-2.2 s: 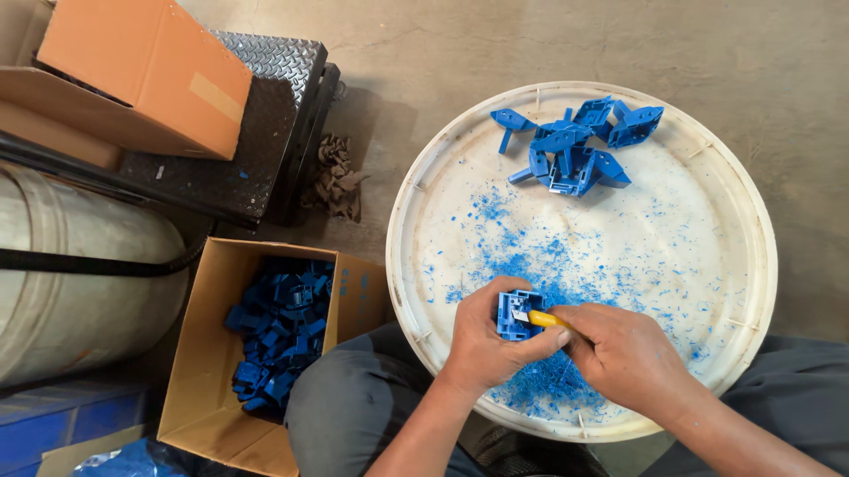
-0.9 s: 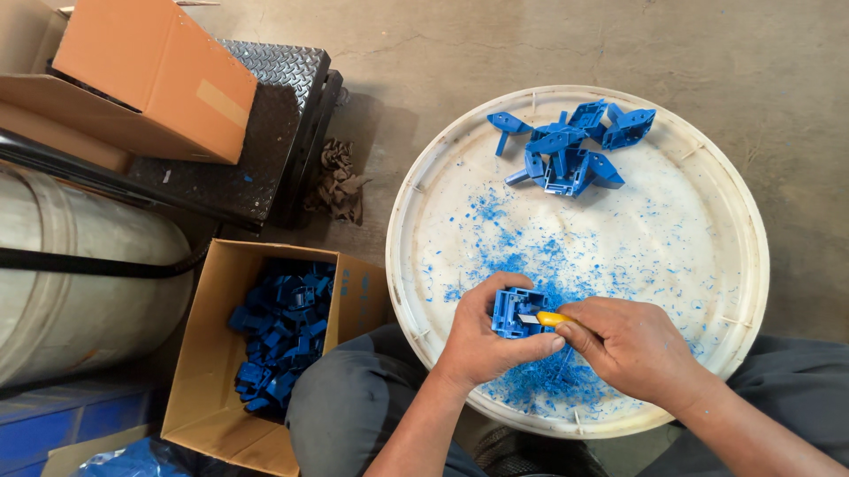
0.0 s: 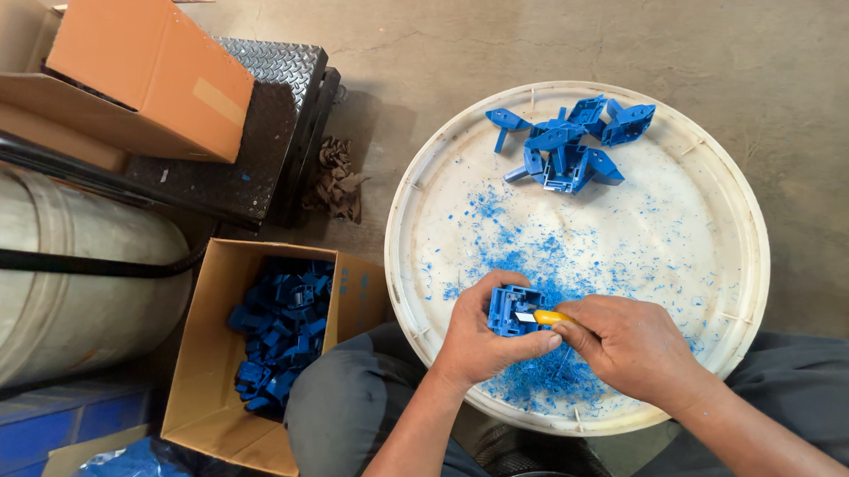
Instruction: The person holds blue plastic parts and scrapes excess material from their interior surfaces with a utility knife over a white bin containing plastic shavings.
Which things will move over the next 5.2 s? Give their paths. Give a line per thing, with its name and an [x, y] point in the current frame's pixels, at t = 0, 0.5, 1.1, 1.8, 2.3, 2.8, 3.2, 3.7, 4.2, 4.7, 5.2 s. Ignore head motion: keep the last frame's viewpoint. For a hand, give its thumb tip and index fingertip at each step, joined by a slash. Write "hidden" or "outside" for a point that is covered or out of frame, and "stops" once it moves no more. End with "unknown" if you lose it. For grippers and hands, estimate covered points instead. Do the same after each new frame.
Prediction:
left hand: [554, 343]/[533, 294] [555, 331]/[526, 292] [558, 328]/[523, 292] [549, 336]/[531, 296] [550, 336]/[529, 294] [548, 337]/[528, 295] [547, 334]/[523, 291] [536, 326]/[521, 289] stops
right hand: [560, 328]/[555, 314] [558, 332]/[546, 310] [560, 324]/[548, 303] [555, 328]/[553, 316] [553, 328]/[551, 314] [550, 328]/[548, 312] [554, 327]/[550, 309] [558, 315]/[562, 312] [552, 318]/[564, 322] stops

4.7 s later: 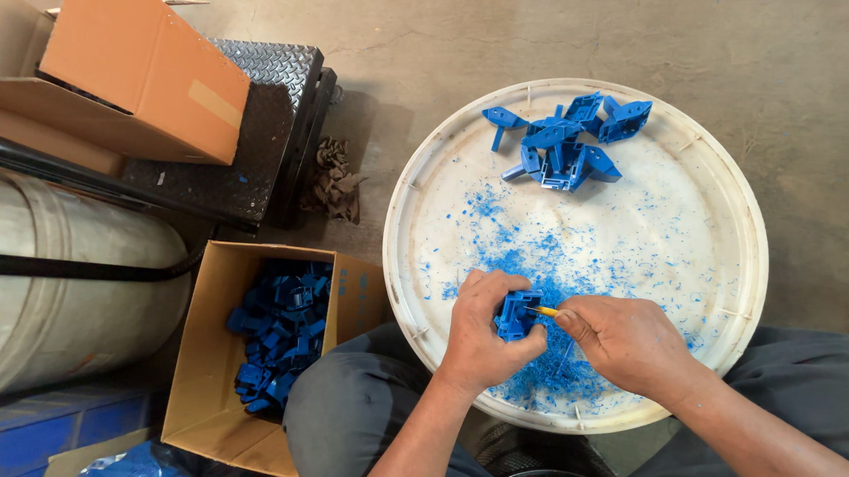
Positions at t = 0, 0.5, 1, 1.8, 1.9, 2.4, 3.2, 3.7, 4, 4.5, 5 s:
left hand: [538, 328]/[528, 293] [537, 329]/[529, 294] [538, 332]/[525, 296] [554, 327]/[521, 287] [554, 330]/[524, 287] [555, 333]/[527, 294] [555, 328]/[523, 287] [554, 328]/[525, 288] [553, 332]/[526, 289] [551, 338]/[530, 295] [545, 339]/[527, 294]
right hand: [556, 317]/[565, 321] [554, 318]/[568, 323] [553, 324]/[546, 302] [555, 307]/[561, 324] [555, 309]/[562, 326] [557, 316]/[554, 324] [558, 317]/[552, 302] [559, 318]/[553, 301] [557, 316]/[554, 308] [549, 326]/[560, 332] [556, 319]/[555, 318]

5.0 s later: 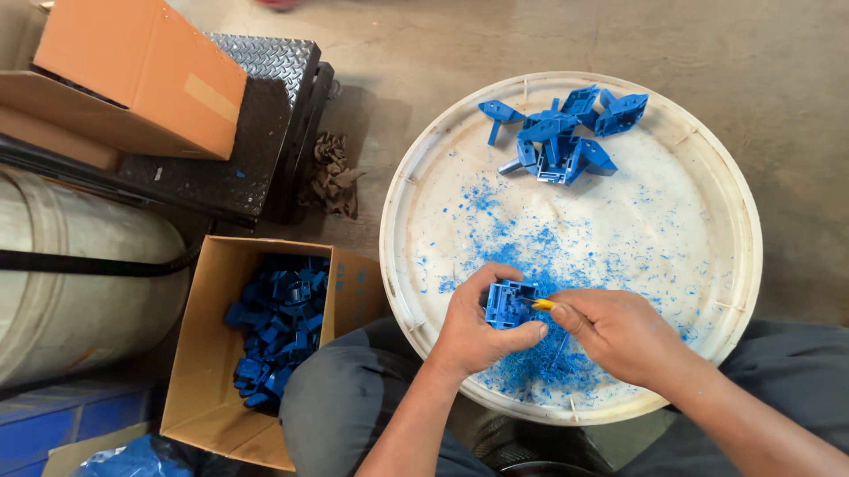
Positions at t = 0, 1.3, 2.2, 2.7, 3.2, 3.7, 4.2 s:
yellow utility knife: [544, 305] [545, 321] [546, 308] [543, 312] [546, 313] [542, 324] [541, 325]
right hand: [552, 312]/[551, 311] [553, 332]/[552, 311] [559, 321]/[552, 295] [553, 317]/[552, 311] [554, 317]/[557, 316] [551, 331]/[559, 325] [548, 330]/[554, 325]

